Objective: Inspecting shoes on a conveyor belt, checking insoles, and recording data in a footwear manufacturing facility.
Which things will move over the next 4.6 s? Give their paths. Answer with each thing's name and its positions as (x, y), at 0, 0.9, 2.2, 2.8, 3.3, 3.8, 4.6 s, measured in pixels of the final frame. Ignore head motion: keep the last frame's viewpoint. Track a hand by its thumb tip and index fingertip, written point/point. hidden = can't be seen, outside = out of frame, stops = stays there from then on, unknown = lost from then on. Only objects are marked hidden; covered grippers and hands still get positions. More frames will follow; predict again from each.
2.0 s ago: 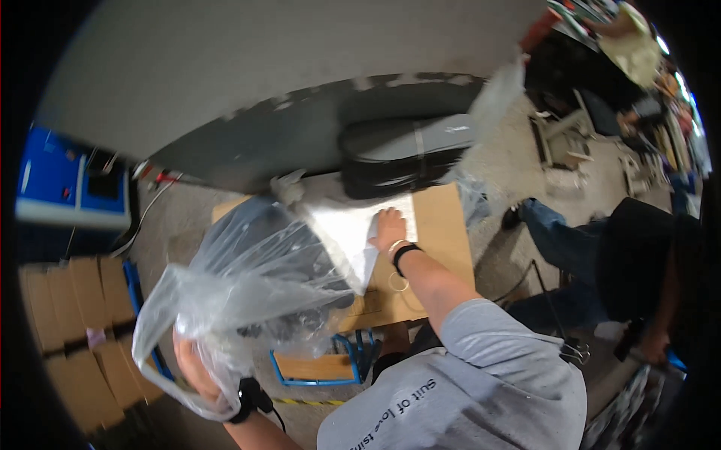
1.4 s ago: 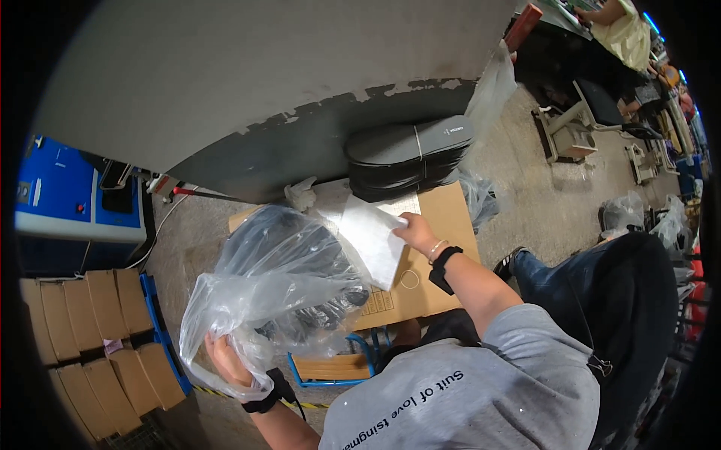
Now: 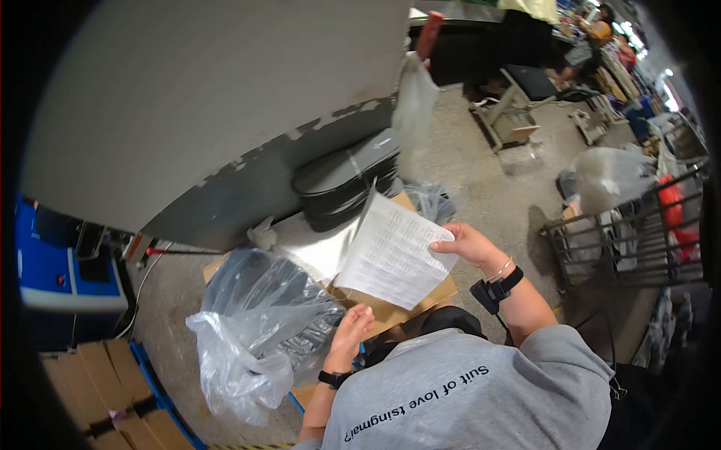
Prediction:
white label sheet: (394, 250) (535, 233) (573, 80) (533, 45) (469, 12) outside outside
left hand: (368, 313)/(365, 305) (488, 219)/(472, 201) (545, 83)/(541, 74) (513, 37)/(511, 37) (452, 8)/(448, 10) outside (309, 30)/(298, 28)
right hand: (431, 251)/(427, 244) (564, 220)/(567, 197) (586, 95)/(585, 86) (533, 40)/(532, 41) (476, 10)/(472, 7) outside (400, 9)/(400, 9)

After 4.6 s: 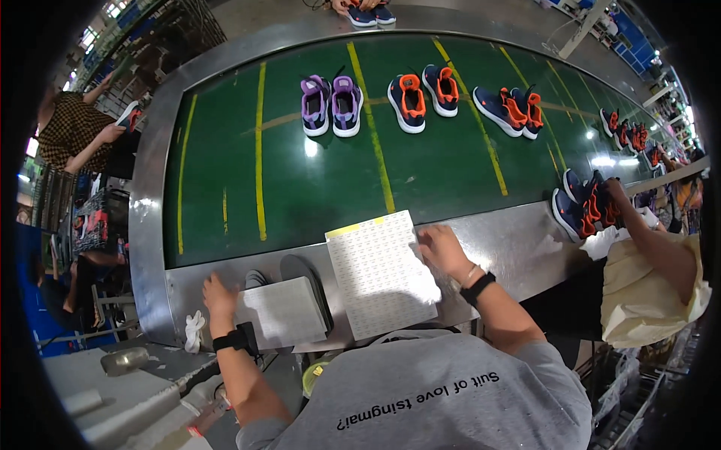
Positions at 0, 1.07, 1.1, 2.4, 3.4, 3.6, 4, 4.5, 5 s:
label sheet with yellow edge: (382, 273) (382, 278) (380, 277) (372, 296) (357, 300) (365, 315) (347, 288) (369, 288) (367, 293)
navy and orange sneaker: (407, 102) (407, 102) (407, 102) (398, 105) (398, 152) stops
purple sneaker: (315, 106) (315, 106) (315, 106) (315, 106) (315, 106) (322, 109) (299, 190) (306, 194) (306, 194)
purple sneaker: (346, 106) (346, 106) (346, 106) (346, 106) (346, 106) (353, 102) (331, 166) (342, 180) (342, 180)
left hand: (233, 286)/(217, 274) (346, 259)/(340, 252) (346, 258)/(339, 252) (339, 272)/(334, 268) (327, 287)/(326, 279) (326, 298)/(327, 290) (319, 262)/(317, 256) (343, 249)/(342, 241) (350, 255)/(350, 251)
right hand: (419, 247)/(421, 237) (520, 134)/(522, 114) (518, 134)/(520, 116) (409, 136)/(408, 124) (363, 156)/(354, 128) (343, 127)/(329, 115) (333, 204)/(325, 200) (374, 240)/(370, 234) (363, 254)/(357, 246)

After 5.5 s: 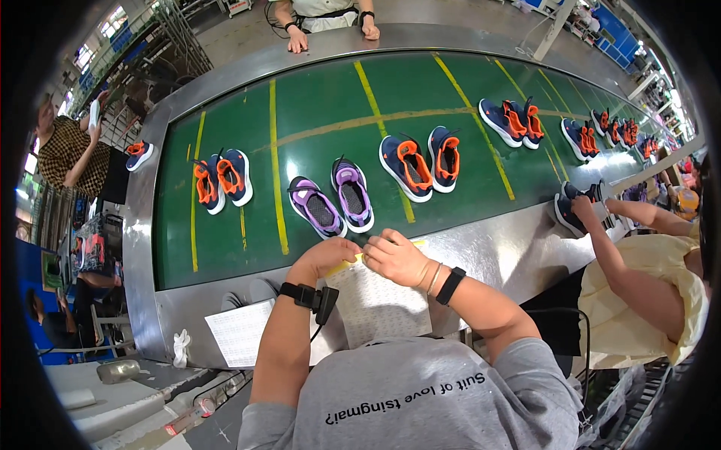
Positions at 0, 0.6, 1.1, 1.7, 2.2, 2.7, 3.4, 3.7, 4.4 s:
label sheet with yellow edge: (383, 299) (379, 295) (375, 293) (362, 286) (356, 288) (345, 302) (322, 308) (319, 304) (311, 297)
left hand: (354, 260)/(360, 256) (358, 261)/(368, 259) (348, 270)/(353, 267) (337, 270)/(345, 265) (336, 269)/(343, 262) (339, 263)/(338, 264) (327, 264)/(327, 266) (325, 264)/(328, 266) (320, 260)/(323, 263)
right hand: (376, 262)/(373, 257) (380, 246)/(380, 242) (423, 175)/(427, 178) (422, 182)/(429, 183) (423, 181)/(428, 181) (356, 267)/(353, 260) (341, 269)/(336, 262) (337, 266)/(332, 259) (325, 254)/(323, 248)

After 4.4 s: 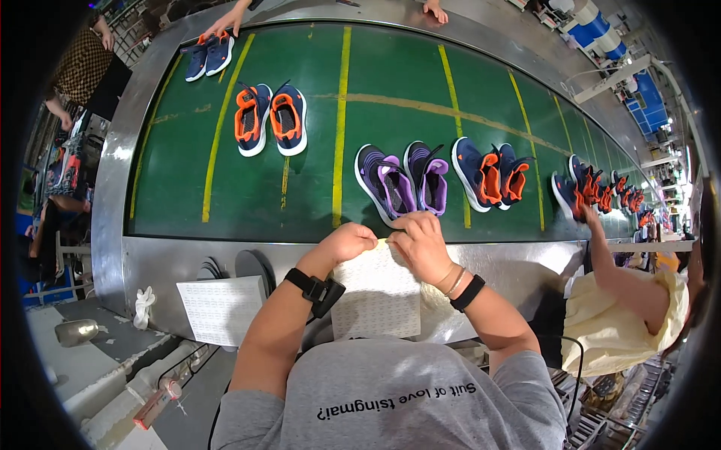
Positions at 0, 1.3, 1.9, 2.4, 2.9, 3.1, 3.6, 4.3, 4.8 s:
label sheet with yellow edge: (376, 292) (372, 288) (357, 277) (357, 277) (357, 277) (357, 277) (328, 285) (295, 290) (289, 292)
purple sneaker: (384, 184) (384, 184) (380, 181) (372, 183) (369, 183) (373, 185) (383, 186) stops
left hand: (375, 245)/(376, 249) (356, 244)/(355, 244) (362, 212)/(376, 195) (355, 211)/(370, 201) (354, 212)/(370, 199) (326, 218)/(336, 200) (293, 244)/(293, 226) (261, 243)/(264, 233) (287, 235)/(289, 230)
right hand: (398, 244)/(399, 238) (408, 202)/(411, 199) (397, 202)/(395, 201) (391, 206)/(388, 206) (393, 203)/(396, 203) (398, 203)/(397, 201) (321, 241)/(319, 233) (317, 227)/(317, 224) (294, 236)/(294, 234)

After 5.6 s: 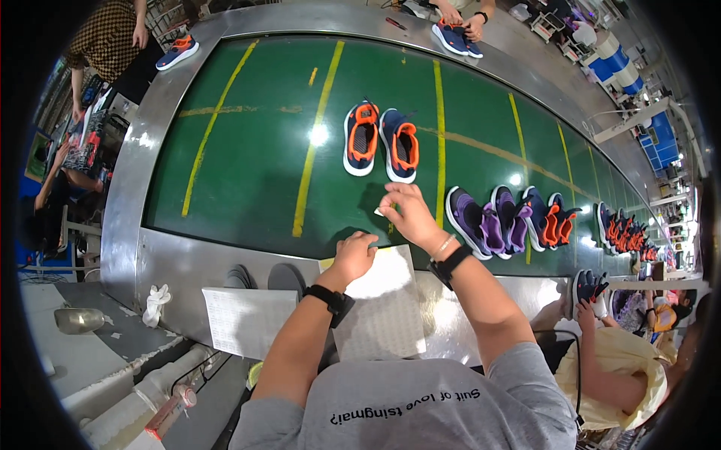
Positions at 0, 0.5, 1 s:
navy and orange sneaker: (360, 138) (354, 185) (357, 216)
left hand: (374, 248)/(375, 241) (354, 209)/(336, 191) (357, 227)/(346, 202)
right hand: (385, 210)/(387, 207) (388, 225)/(381, 221) (384, 232)/(386, 230)

